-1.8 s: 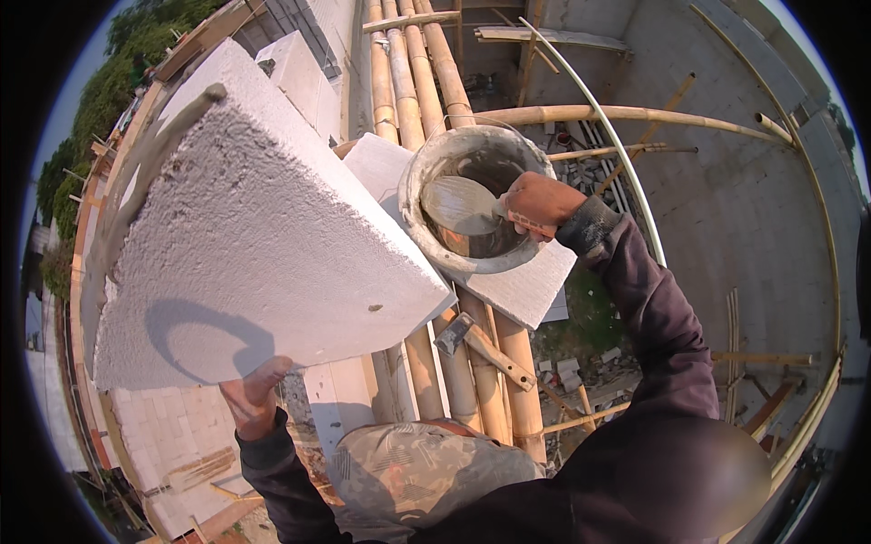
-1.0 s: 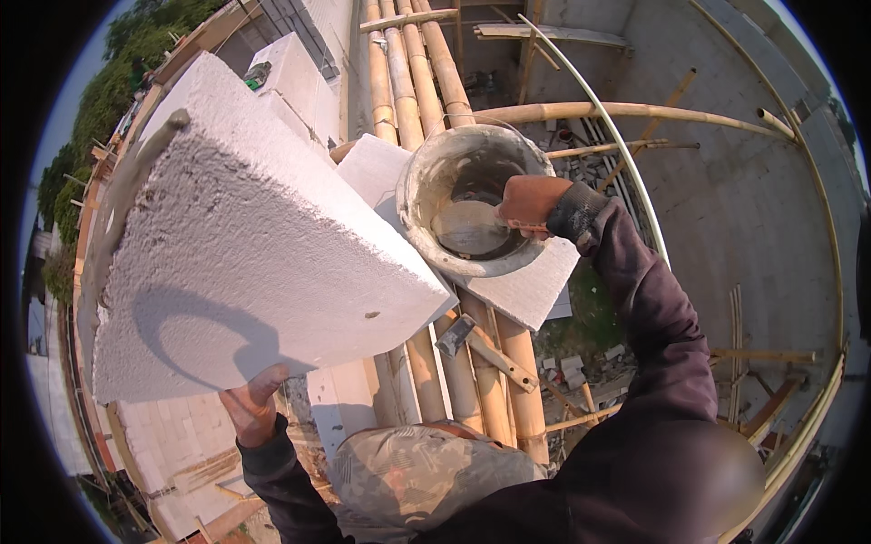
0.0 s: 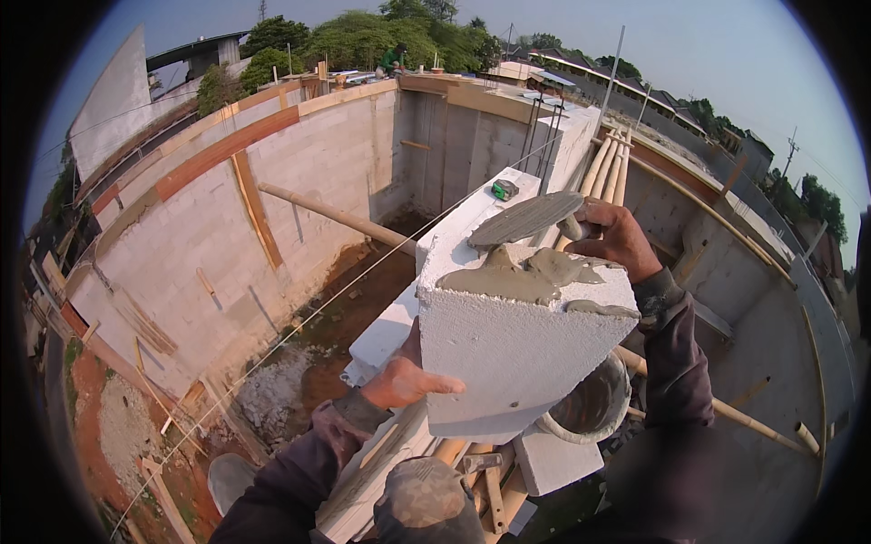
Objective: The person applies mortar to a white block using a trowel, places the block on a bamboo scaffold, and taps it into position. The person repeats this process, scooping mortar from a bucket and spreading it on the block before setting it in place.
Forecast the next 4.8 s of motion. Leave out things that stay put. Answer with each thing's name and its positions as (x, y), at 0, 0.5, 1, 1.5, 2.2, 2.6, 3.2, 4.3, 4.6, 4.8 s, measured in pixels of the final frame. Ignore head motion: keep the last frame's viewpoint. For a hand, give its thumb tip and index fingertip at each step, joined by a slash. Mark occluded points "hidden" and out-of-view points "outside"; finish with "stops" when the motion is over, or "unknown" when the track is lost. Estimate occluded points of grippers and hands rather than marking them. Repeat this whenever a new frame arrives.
white concrete block: (517, 340) (494, 327) (464, 303) (444, 285) (442, 284) (440, 286) (430, 291) (464, 305) stops
round-bladed trowel: (533, 218) (641, 310) (658, 378) (621, 384) (562, 401) (552, 405) (576, 402) (563, 401) (564, 405) (565, 396)
left hand: (460, 391)/(446, 315) (446, 392)/(445, 348) (399, 381)/(400, 345) (382, 368)/(377, 324) (386, 376)/(379, 325) (389, 378)/(384, 323) (374, 374)/(366, 318) (397, 383)/(402, 359) (422, 383)/(408, 343) (411, 379)/(408, 336)
right hand: (571, 255)/(566, 225) (633, 329)/(641, 312) (624, 412)/(625, 410) (617, 432)/(624, 431) (583, 404)/(588, 403) (572, 413)/(580, 411) (597, 402)/(607, 410) (585, 402)/(589, 400) (590, 405)/(595, 416) (606, 403)/(605, 413)

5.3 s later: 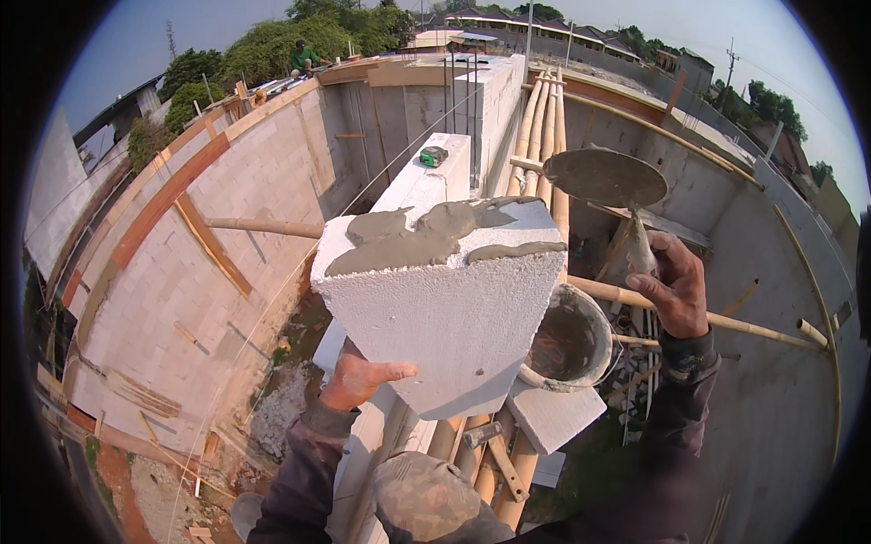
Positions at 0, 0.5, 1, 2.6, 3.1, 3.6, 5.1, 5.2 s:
white concrete block: (442, 306) (450, 303) (457, 298) (114, 358) (187, 488) (169, 468) (291, 473) (293, 472)
round-bladed trowel: (610, 185) (622, 235) hidden (574, 360) stops
left hand: (415, 372)/(405, 322) (416, 371)/(393, 307) (419, 378)/(395, 311) (71, 406)/(67, 388) (115, 490)/(111, 472) (166, 499)/(127, 460) (305, 507)/(268, 478) (307, 506)/(271, 477)
right hand: (629, 282)/(638, 244) (643, 279)/(642, 251) (538, 360)/(550, 311) (92, 107)/(197, 45) (139, 297)/(150, 282) unknown

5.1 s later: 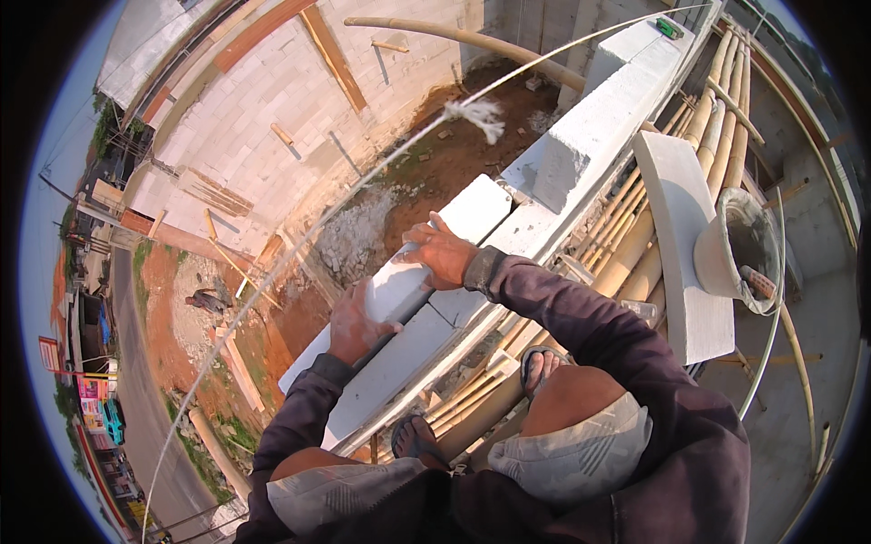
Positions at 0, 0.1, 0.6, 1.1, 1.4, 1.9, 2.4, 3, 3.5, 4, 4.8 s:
white concrete block: (401, 279) (404, 278) (410, 279) (413, 285) (414, 285) (409, 291) (401, 305) (407, 299) (414, 295) stops
wooden-handled hatchet hammer: (642, 311) (642, 311) (642, 311) (642, 311) (642, 311) (642, 311) (595, 264) (528, 205) (528, 199) (525, 203) (489, 219)
left hand: (399, 328)/(366, 278) (401, 327)/(370, 278) (411, 331)/(380, 275) (413, 331)/(384, 281) (404, 321)/(387, 281) (388, 318)/(390, 293) (364, 351)/(358, 321) (367, 353)/(352, 328) (318, 360)/(330, 361) (316, 367)/(325, 364) (329, 367)/(325, 361)
right hand: (430, 285)/(399, 262) (433, 284)/(401, 261) (439, 288)/(411, 266) (443, 291)/(416, 263) (444, 288)/(421, 256) (628, 336)/(646, 323) (520, 371)/(532, 355) (544, 240)/(552, 228) (541, 233)/(551, 220) (541, 235)/(549, 227) (513, 254)/(521, 234)

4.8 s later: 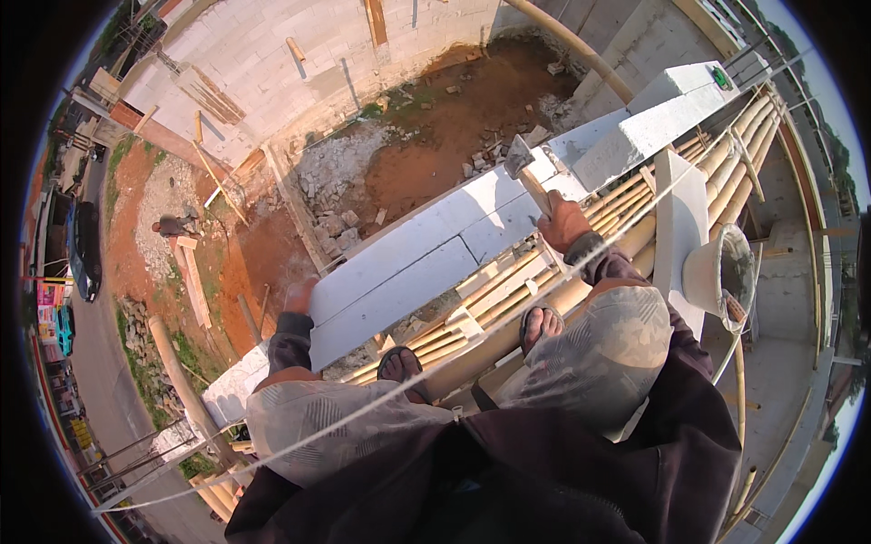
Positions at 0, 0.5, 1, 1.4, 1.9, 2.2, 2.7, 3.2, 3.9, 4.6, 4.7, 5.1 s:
white concrete block: (422, 231) (413, 240) (377, 249) (383, 242) (424, 224) (431, 226) (433, 223) (443, 216) (431, 230) (389, 250) stops
wooden-handled hatchet hammer: (528, 177) (316, 203) (276, 323) (267, 330) (288, 226) (474, 123) (553, 181) (554, 178) (565, 171) (492, 128) (417, 142) (279, 281)
left hand: (319, 285)/(314, 279) (416, 258)/(381, 233) (430, 228)/(414, 220) (425, 215)/(417, 209) (412, 234)/(400, 224) (415, 262)/(391, 234) (399, 270)/(380, 236) (395, 273)/(377, 240) (407, 268)/(391, 236) (360, 271)/(329, 272) (361, 271)/(331, 274) (408, 248)/(373, 233)
right hand: (541, 214)/(551, 199) (338, 196)/(316, 195) (272, 303)/(270, 304) (275, 313)/(270, 310) (324, 214)/(314, 207) (512, 165)/(505, 136) (568, 226)/(572, 202) (566, 223)/(571, 198) (577, 215)/(584, 195) (539, 160)/(523, 141) (465, 153)/(439, 134) (281, 254)/(272, 262)

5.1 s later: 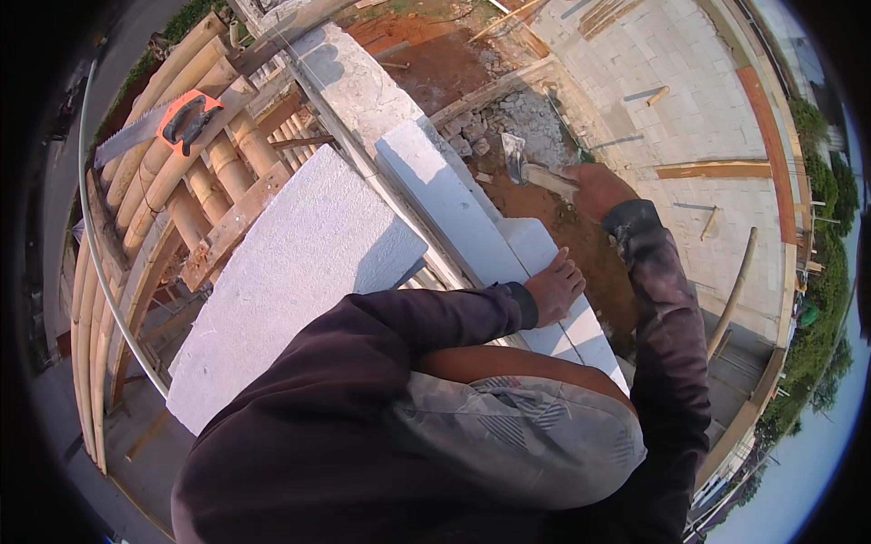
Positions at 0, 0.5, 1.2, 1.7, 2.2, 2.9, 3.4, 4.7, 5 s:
white concrete block: (565, 299) (545, 269) (555, 301) (560, 310) (557, 303) (565, 308) (568, 318) (557, 307) (552, 297)
wooden-handled hatchet hammer: (538, 173) (502, 203) (672, 364) (613, 408) (604, 407) (601, 403) (554, 372) (611, 415) (607, 407)
left hand: (567, 315)/(581, 279) (572, 312)/(582, 286) (523, 230)/(518, 215) (522, 231)/(516, 214) (522, 228)/(517, 214) (510, 282)/(558, 249) (510, 282)/(554, 248) (532, 225)/(526, 205) (520, 219)/(509, 203)
right hand: (581, 194)/(563, 171) (535, 204)/(527, 188) (650, 391)/(657, 391) (587, 423)/(591, 427) (580, 420)/(583, 423) (576, 420)/(579, 423) (546, 401)/(554, 400) (587, 426)/(592, 431) (580, 420)/(582, 422)

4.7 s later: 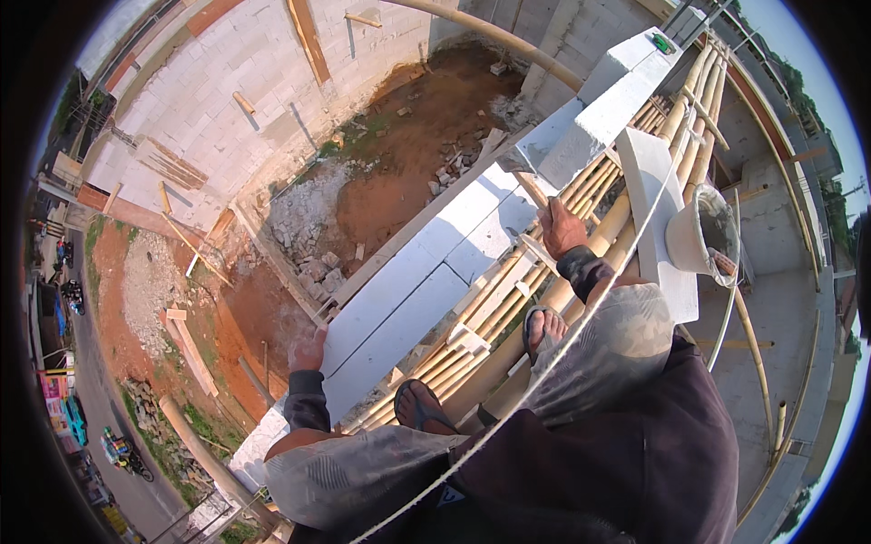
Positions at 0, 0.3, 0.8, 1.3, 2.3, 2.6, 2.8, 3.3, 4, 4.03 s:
white concrete block: (411, 262) (405, 265) (409, 256) (402, 273) (404, 273) (357, 305) (352, 303) (349, 298) (431, 244) (431, 244)
wooden-handled hatchet hammer: (525, 181) (522, 184) (525, 167) (518, 188) (300, 257) (276, 374) (293, 387) (267, 300) hidden hidden
left hand: (327, 325)/(316, 325) (325, 337)/(319, 339) (328, 335)/(320, 339) (327, 335)/(322, 339) (368, 313)/(345, 307) (397, 281)/(375, 270) (392, 259)/(380, 253) (384, 257)/(384, 258) (433, 241)/(428, 219) (440, 241)/(435, 217)
right hand: (539, 214)/(548, 203) (533, 221)/(539, 213) (537, 212)/(547, 206) (536, 223)/(544, 213) (355, 231)/(340, 225) (283, 328)/(282, 334) (295, 348)/(294, 348) (326, 270)/(314, 254) (516, 238)/(517, 220) (523, 241)/(524, 223)

